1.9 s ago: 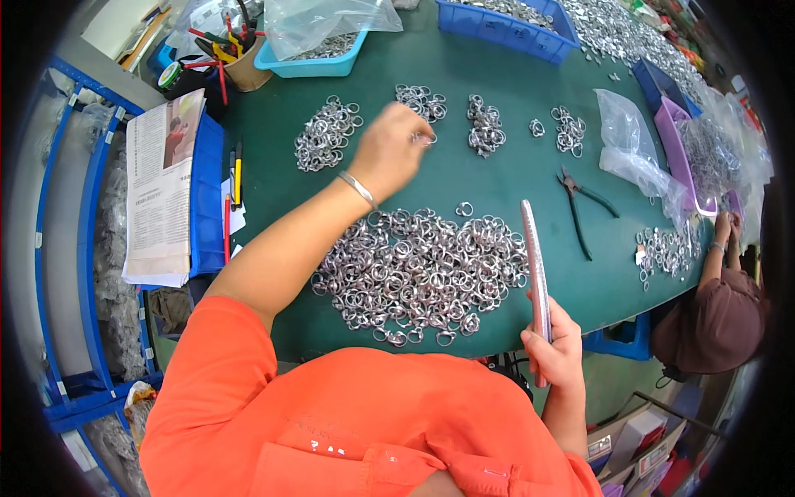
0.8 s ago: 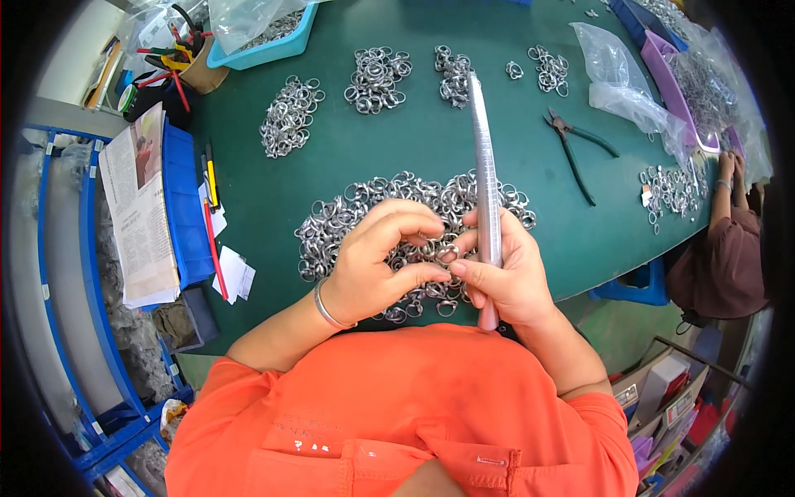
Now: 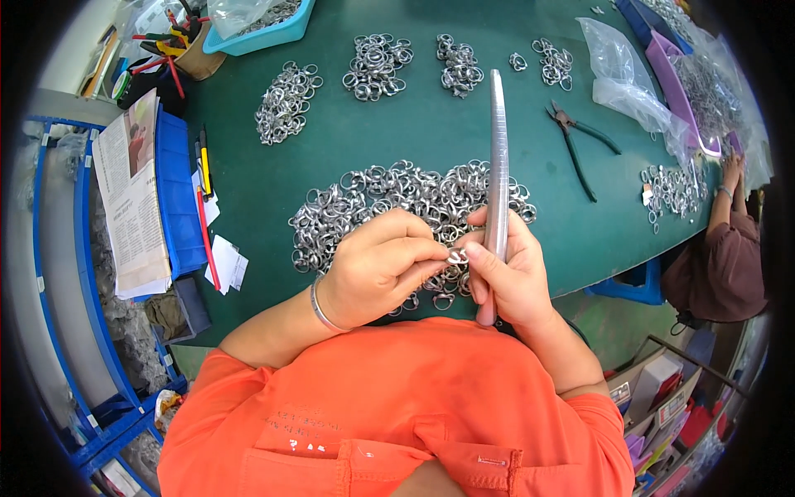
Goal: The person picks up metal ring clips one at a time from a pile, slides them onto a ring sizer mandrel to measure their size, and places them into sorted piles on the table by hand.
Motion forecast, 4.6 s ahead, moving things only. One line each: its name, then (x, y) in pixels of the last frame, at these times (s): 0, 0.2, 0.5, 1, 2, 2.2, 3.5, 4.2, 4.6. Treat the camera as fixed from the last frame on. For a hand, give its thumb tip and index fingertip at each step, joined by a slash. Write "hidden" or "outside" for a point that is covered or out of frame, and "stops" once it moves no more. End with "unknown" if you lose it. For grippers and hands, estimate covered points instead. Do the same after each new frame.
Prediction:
tapered metal ring sizer mandrel: (498, 196) (501, 199) (509, 191) (480, 181) (419, 244) (430, 245) (490, 234) (455, 175) (443, 183)
silver metal ring: (457, 257) (457, 255) (462, 261) (398, 191) (383, 228) (391, 224) hidden hidden hidden
silver metal ring: hidden hidden hidden hidden hidden hidden (356, 182) (419, 244) (416, 259)
left hand: (439, 264)/(441, 251) (435, 261)/(441, 250) (431, 256)/(439, 232) (386, 194)/(387, 187) (377, 259)/(383, 199) (390, 235)/(389, 205) (342, 178)/(341, 172) (401, 252)/(399, 229) (399, 262)/(402, 249)
right hand: (467, 249)/(473, 218) (472, 244)/(475, 214) (465, 253)/(476, 215) (469, 249)/(476, 201) (451, 292)/(437, 232) (453, 294)/(442, 237) (492, 281)/(494, 231) (434, 253)/(444, 188) (431, 260)/(436, 194)

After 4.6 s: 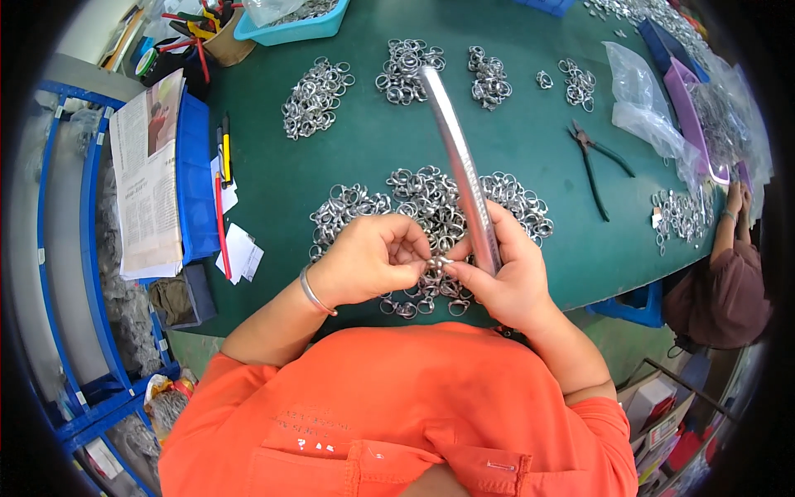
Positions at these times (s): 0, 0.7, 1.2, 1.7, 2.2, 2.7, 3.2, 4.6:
tapered metal ring sizer mandrel: (471, 191) (496, 184) (487, 185) (500, 183) (477, 186) (462, 244) (405, 255) (420, 250)
silver metal ring: (437, 263) (433, 260) (452, 264) (446, 257) (440, 249) (380, 181) (420, 263) (416, 250)
left hand: (419, 265)/(424, 252) (418, 261)/(420, 240) (431, 276)/(425, 244) (429, 261)/(431, 252) (419, 242)/(433, 239) (362, 190)/(364, 154) (414, 288)/(425, 242) (407, 276)/(412, 230)
right hand: (452, 266)/(463, 202) (467, 244)/(483, 189) (453, 265)/(464, 209) (456, 264)/(475, 207) (456, 258)/(472, 214) (472, 289)/(474, 254) (442, 298)/(433, 254) (457, 296)/(443, 247)

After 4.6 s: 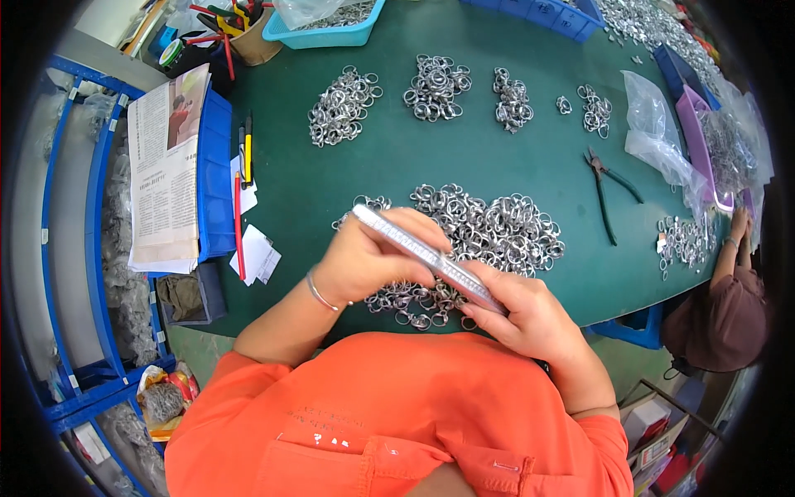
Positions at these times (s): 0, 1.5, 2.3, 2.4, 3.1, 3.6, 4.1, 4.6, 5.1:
tapered metal ring sizer mandrel: (441, 265) (616, 200) (532, 247) (521, 252) (516, 259) (496, 274) (460, 274) (452, 278) (488, 261)
silver metal ring: hidden hidden (418, 223) (415, 224) (411, 208) (409, 202) (427, 248) (444, 272) (378, 182)
left hand: (430, 289)/(437, 245) (398, 195)/(405, 187) (414, 218)/(417, 213) (410, 219)/(413, 214) (402, 201)/(416, 191) (387, 197)/(412, 186) (420, 248)/(431, 230) (441, 287)/(449, 263) (364, 173)/(374, 175)
right hand: (473, 310)/(464, 263) (619, 206)/(600, 191) unknown

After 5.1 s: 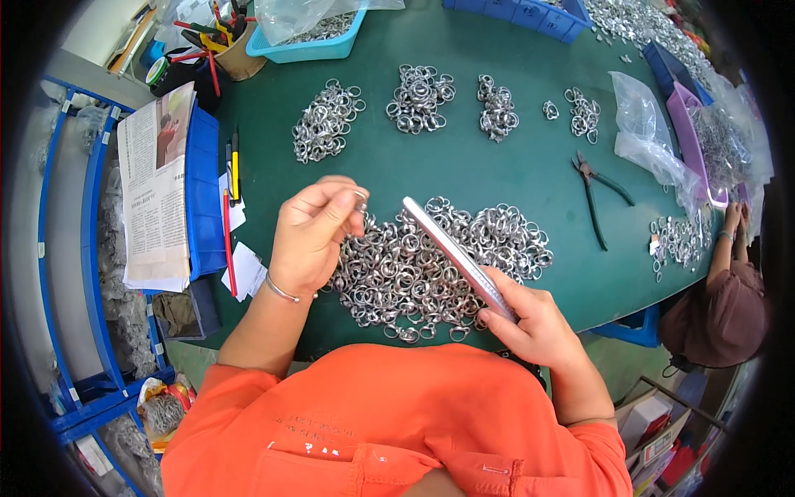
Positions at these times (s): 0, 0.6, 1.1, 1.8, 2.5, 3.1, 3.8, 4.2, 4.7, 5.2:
tapered metal ring sizer mandrel: (473, 273) (448, 289) (522, 270) (556, 259) (562, 265) (497, 221) (507, 223) (505, 222) (513, 223) (468, 284)
silver metal ring: (359, 200) (440, 286) (520, 253) (544, 176) hidden hidden hidden hidden hidden hidden
silver metal ring: hidden hidden hidden hidden (428, 211) (453, 279) (457, 284) (457, 279) (431, 242) (405, 226)
left hand: (344, 192)/(355, 192) (436, 310)/(445, 272) (516, 261)/(520, 241) (541, 177)/(540, 165) (426, 209)/(428, 198) (442, 281)/(459, 244) (442, 288)/(443, 280) (446, 279)/(450, 279) (424, 251)/(429, 225) (395, 232)/(394, 214)
right hand: (488, 315)/(483, 268) (479, 330)/(469, 282) (525, 324)/(525, 275) (552, 293)/(569, 258) (550, 303)/(563, 270) (464, 288)/(485, 223) (471, 288)/(491, 225) (466, 293)/(490, 226) (481, 286)/(504, 231) (488, 324)/(486, 277)

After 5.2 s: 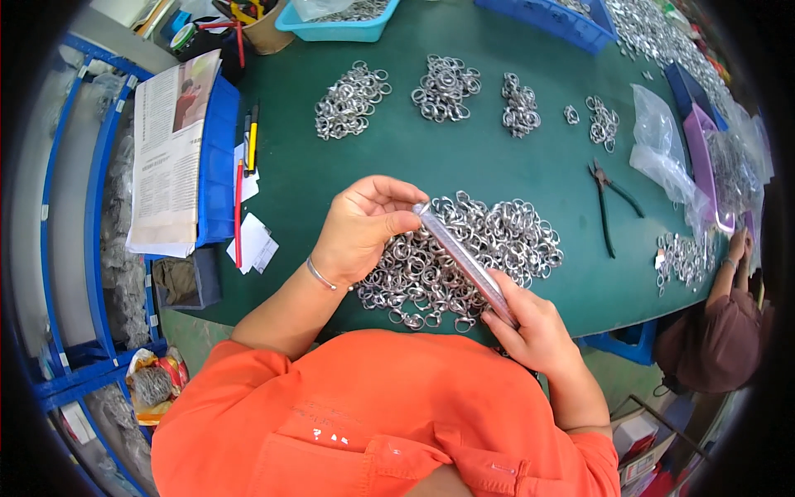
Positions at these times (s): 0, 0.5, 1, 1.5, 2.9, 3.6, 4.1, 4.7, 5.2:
tapered metal ring sizer mandrel: (477, 275) (440, 279) (469, 273) (462, 276) (462, 277) (556, 242) (626, 212) (544, 253) (514, 265)
silver metal ring: (421, 209) (445, 283) (376, 180) (406, 223) (456, 275) (518, 163) (606, 140) (597, 153) (597, 153)
left hand: (410, 214)/(412, 196) (441, 312)/(455, 271) (374, 179)/(388, 172) (402, 229)/(419, 197) (459, 281)/(463, 262) (433, 223)/(431, 187) (410, 237)/(415, 219) (406, 219)/(416, 221) (389, 206)/(406, 207)
right hand: (493, 317)/(496, 269) (472, 323)/(464, 272) (489, 324)/(481, 270) (487, 321)/(478, 269) (482, 341)/(461, 288) (552, 298)/(539, 249) (630, 201)/(611, 195) (541, 311)/(531, 263) (512, 324)/(507, 272)

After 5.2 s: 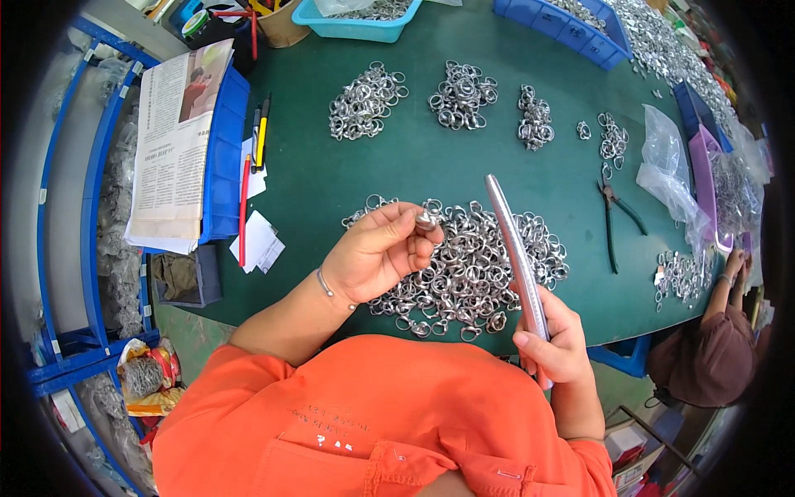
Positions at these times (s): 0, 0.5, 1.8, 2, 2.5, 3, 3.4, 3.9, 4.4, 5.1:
tapered metal ring sizer mandrel: (524, 278) (505, 286) (462, 288) (478, 277) (526, 285) (492, 289) (498, 287) (571, 298) (580, 297) (542, 268)
silver metal ring: (426, 221) (412, 206) (455, 279) (475, 265) (446, 164) (487, 274) (496, 273) (569, 189) hidden hidden
left hand: (406, 214)/(424, 216) (400, 196)/(412, 192) (449, 298)/(461, 270) (471, 283)/(481, 254) (439, 151)/(449, 148) (476, 295)/(495, 258) (489, 291)/(503, 264) (569, 188)/(569, 179) (521, 149)/(525, 140) (463, 257)/(475, 230)
right hand: (520, 336)/(516, 285) (507, 345)/(505, 293) (493, 331)/(485, 279) (497, 334)/(496, 277) (527, 336)/(535, 284) (511, 338)/(511, 284) (513, 337)/(515, 283) (564, 351)/(557, 302) (561, 338)/(568, 296) (522, 317)/(527, 271)

